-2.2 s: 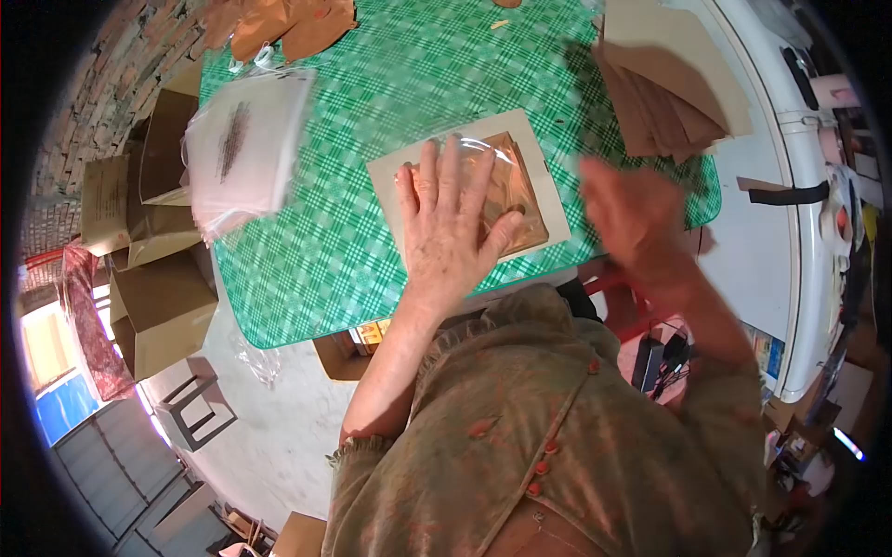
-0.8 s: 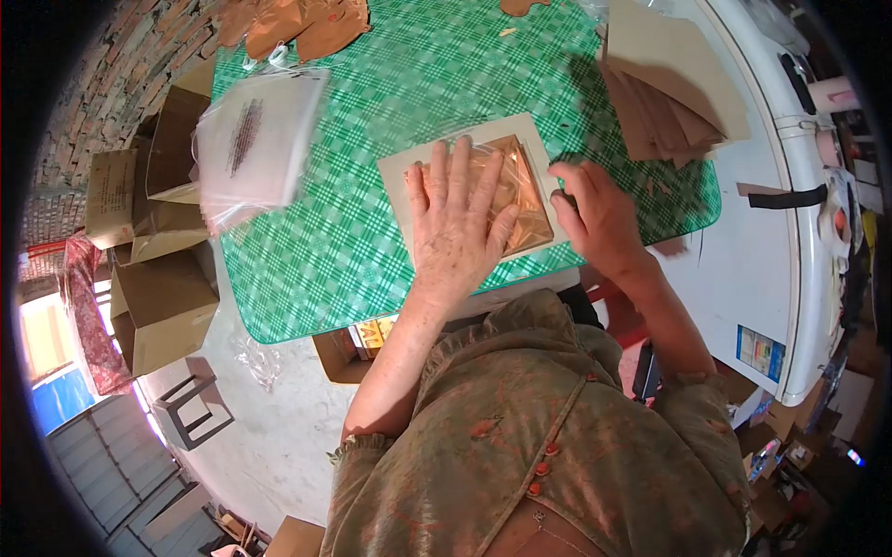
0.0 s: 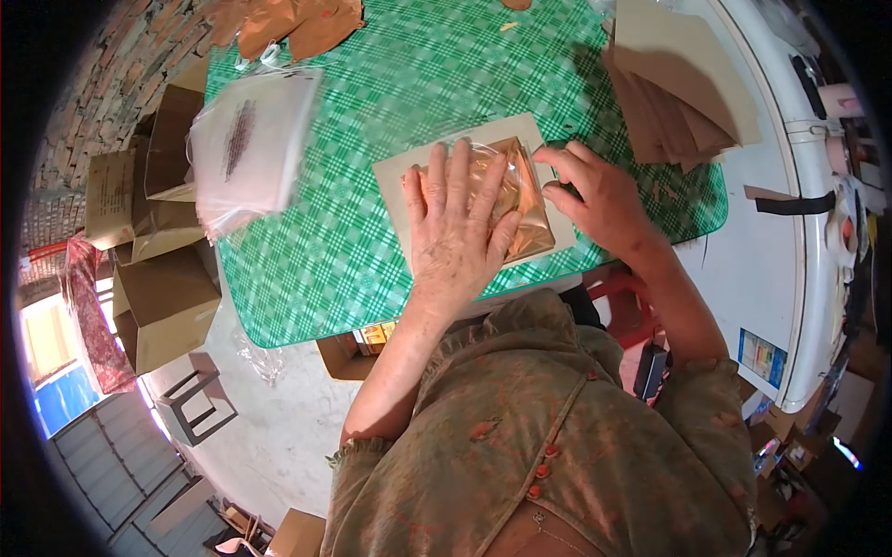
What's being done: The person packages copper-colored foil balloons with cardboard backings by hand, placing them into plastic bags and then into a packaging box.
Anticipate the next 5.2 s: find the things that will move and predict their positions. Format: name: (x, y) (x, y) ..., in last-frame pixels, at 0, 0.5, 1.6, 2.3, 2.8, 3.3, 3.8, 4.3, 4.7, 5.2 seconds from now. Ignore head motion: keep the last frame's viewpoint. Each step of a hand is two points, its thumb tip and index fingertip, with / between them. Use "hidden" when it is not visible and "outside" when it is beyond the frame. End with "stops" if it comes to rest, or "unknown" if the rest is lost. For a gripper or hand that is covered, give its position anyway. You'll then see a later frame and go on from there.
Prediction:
copper foil balloon on cardboard backing in clear plastic bag: (475, 199) (478, 197) (467, 260) (471, 284) (486, 304) (484, 313) (486, 321) (482, 324) (480, 323) (483, 312)
right hand: (552, 190)/(543, 159) (550, 193)/(538, 161) (545, 253)/(528, 229) (567, 303)/(570, 284) (562, 296)/(549, 304) (563, 305)/(550, 294) (560, 312)/(545, 300) (555, 317)/(558, 328) (551, 325)/(537, 314) (557, 317)/(543, 310)

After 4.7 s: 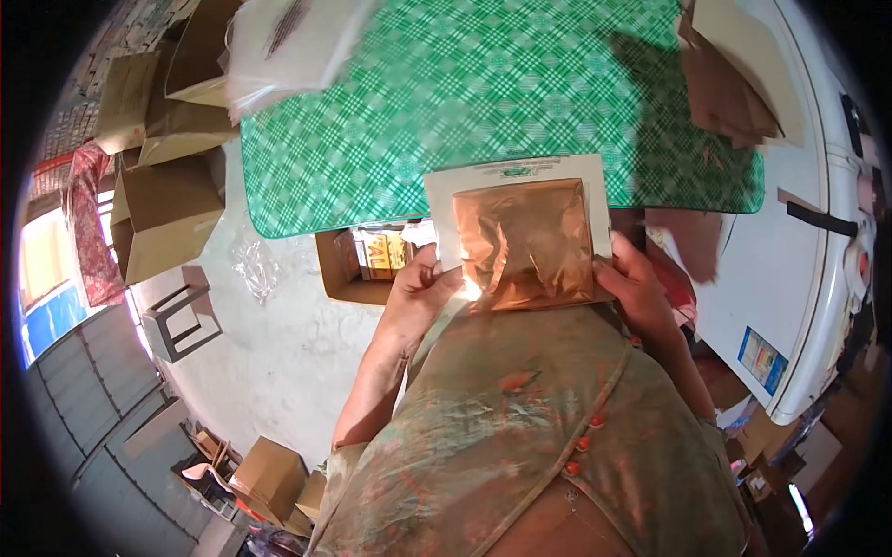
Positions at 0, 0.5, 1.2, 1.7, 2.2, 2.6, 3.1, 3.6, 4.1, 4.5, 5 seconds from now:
copper foil balloon on cardboard backing in clear plastic bag: (520, 237) (524, 226) (510, 165) (516, 180) (517, 182) (515, 178) (518, 174) (519, 171) (517, 173) (520, 167) (521, 159)
left hand: (460, 274)/(466, 246) (466, 266)/(471, 238) (450, 229)/(454, 195) (458, 242)/(465, 218) (455, 236)/(462, 233) (449, 260)/(454, 215) (459, 243)/(466, 222) (454, 231)/(466, 236) (442, 215)/(454, 252) (449, 212)/(464, 248) (453, 217)/(471, 245)
right hand: (595, 252)/(580, 239) (598, 249)/(583, 241) (605, 203)/(586, 187) (601, 208)/(578, 196) (598, 213)/(581, 220) (606, 221)/(586, 196) (607, 215)/(587, 195) (603, 210)/(594, 220) (607, 213)/(621, 203) (527, 243)/(540, 190) (519, 226)/(532, 175)

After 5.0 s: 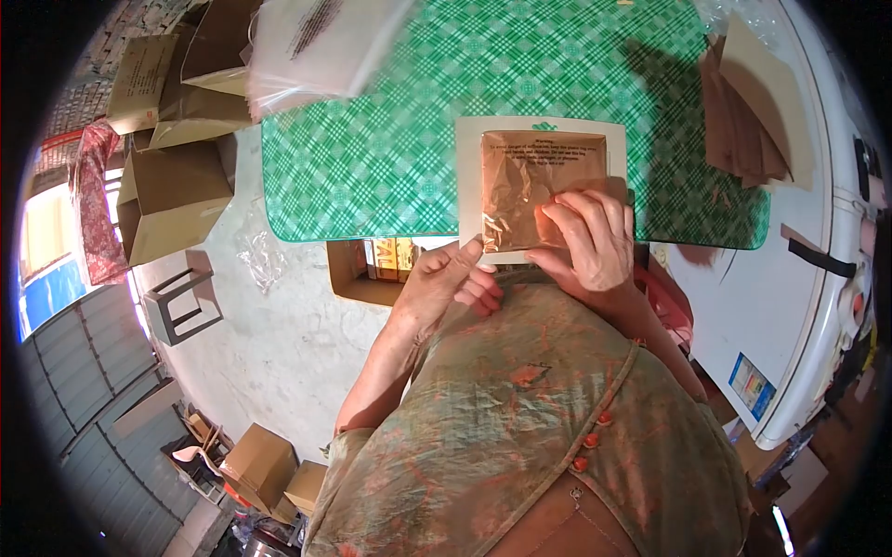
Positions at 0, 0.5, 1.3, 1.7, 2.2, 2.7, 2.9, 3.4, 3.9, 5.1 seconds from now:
copper foil balloon on cardboard backing in clear plastic bag: (542, 189) (546, 183) (543, 197) (543, 205) (537, 196) (540, 154) (530, 134) (530, 128) stops
left hand: (473, 240)/(487, 265) (474, 243)/(486, 252) (476, 265)/(485, 255) (492, 279)/(494, 247) (486, 271)/(491, 257) (488, 224)/(495, 222) (486, 208)/(484, 216) (537, 210)/(545, 172) (543, 204)/(562, 165) (542, 198)/(575, 169)
right hand: (534, 253)/(552, 208) (685, 504)/(595, 478) (620, 263)/(621, 251) (612, 267)/(603, 254) (608, 260)/(601, 271) (621, 210)/(626, 231) (626, 199)/(646, 184) (547, 247)/(544, 218) (553, 239)/(544, 221) (602, 79)/(599, 44)

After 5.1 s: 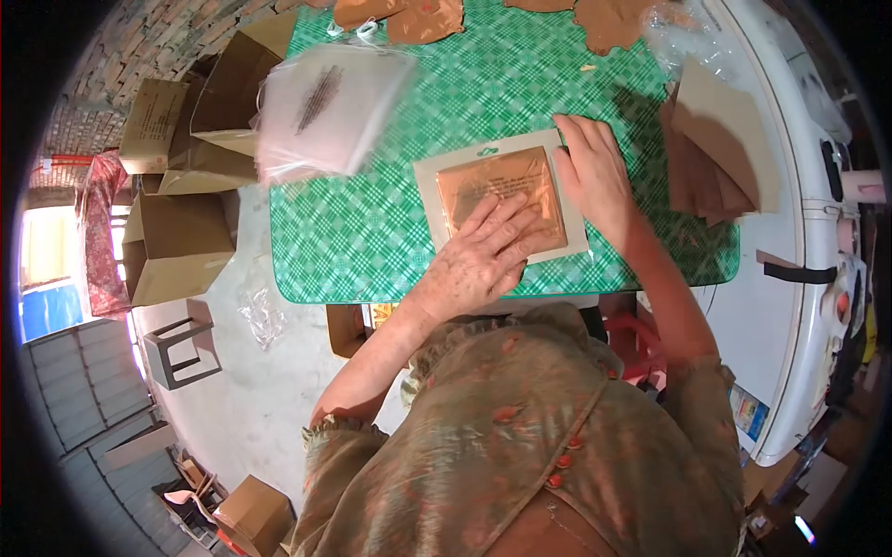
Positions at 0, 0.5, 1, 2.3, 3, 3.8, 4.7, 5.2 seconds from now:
left hand: (516, 263)/(542, 236) (516, 264)/(542, 238) (519, 265)/(544, 236) (515, 265)/(546, 237) (519, 263)/(546, 229) (521, 262)/(542, 223) (525, 256)/(535, 218) (473, 175)/(476, 139)
right hand: (564, 150)/(560, 118) (520, 140)/(524, 137) (508, 137)/(511, 136) (465, 154)/(474, 146) (540, 306)/(535, 289) (533, 300)/(526, 283) (529, 297)/(525, 277) (513, 310)/(519, 267)

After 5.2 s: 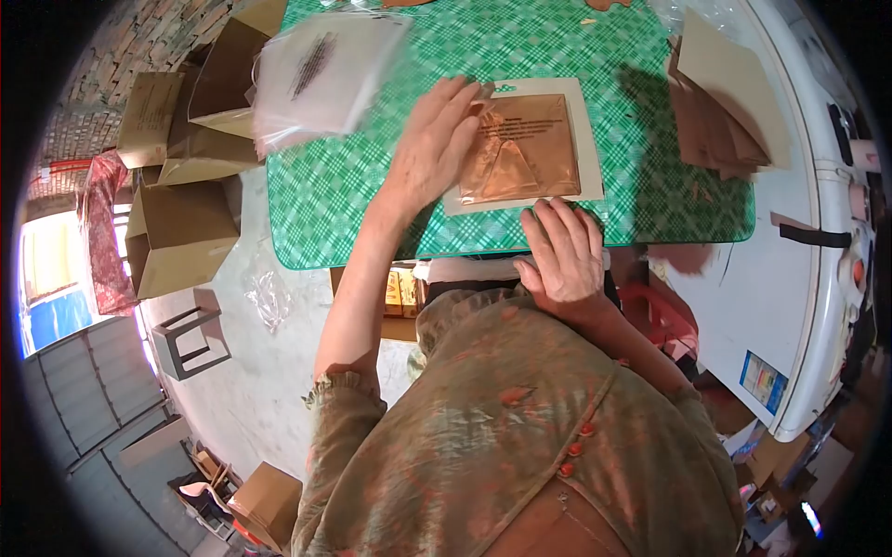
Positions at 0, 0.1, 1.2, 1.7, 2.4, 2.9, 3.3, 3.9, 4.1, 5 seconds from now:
left hand: (473, 119)/(476, 85) (475, 119)/(477, 86) (469, 123)/(471, 87) (471, 122)/(473, 88) (542, 152)/(552, 111) (555, 171)/(552, 113) stops
right hand: (523, 265)/(528, 215) (521, 264)/(527, 213) (498, 263)/(503, 206) (489, 261)/(494, 201) (485, 258)/(494, 199) (547, 272)/(554, 229) (551, 230)/(568, 171) (623, 247)/(619, 218) (624, 253)/(615, 226) (616, 236)/(617, 221)

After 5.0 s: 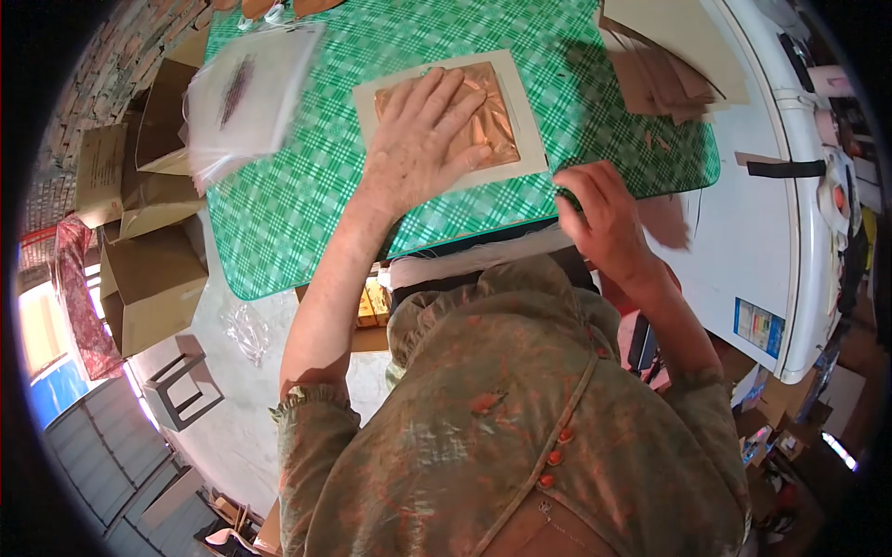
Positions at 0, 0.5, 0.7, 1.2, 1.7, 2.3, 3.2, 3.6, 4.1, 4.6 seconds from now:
copper foil balloon on cardboard backing in clear plastic bag: (450, 123) (449, 126) (448, 126) (449, 129) (446, 136) (440, 166) (432, 159) (425, 162) (405, 179) (378, 202)
left hand: (490, 150)/(478, 92) (489, 148)/(477, 91) (488, 151)/(477, 92) (485, 148)/(477, 82) (428, 265)/(421, 222) (410, 251)/(407, 245) (405, 223)/(396, 221) (394, 236)/(390, 204) (375, 270)/(362, 267) (374, 287)/(342, 279)
right hand: (567, 202)/(563, 185) (550, 230)/(556, 220) (515, 314)/(517, 312) (566, 277)/(567, 250) (563, 232)/(546, 189) (546, 209)/(549, 202) (530, 184)/(545, 181) (530, 177)/(536, 163) (512, 165)/(523, 164) (470, 167)/(481, 146)

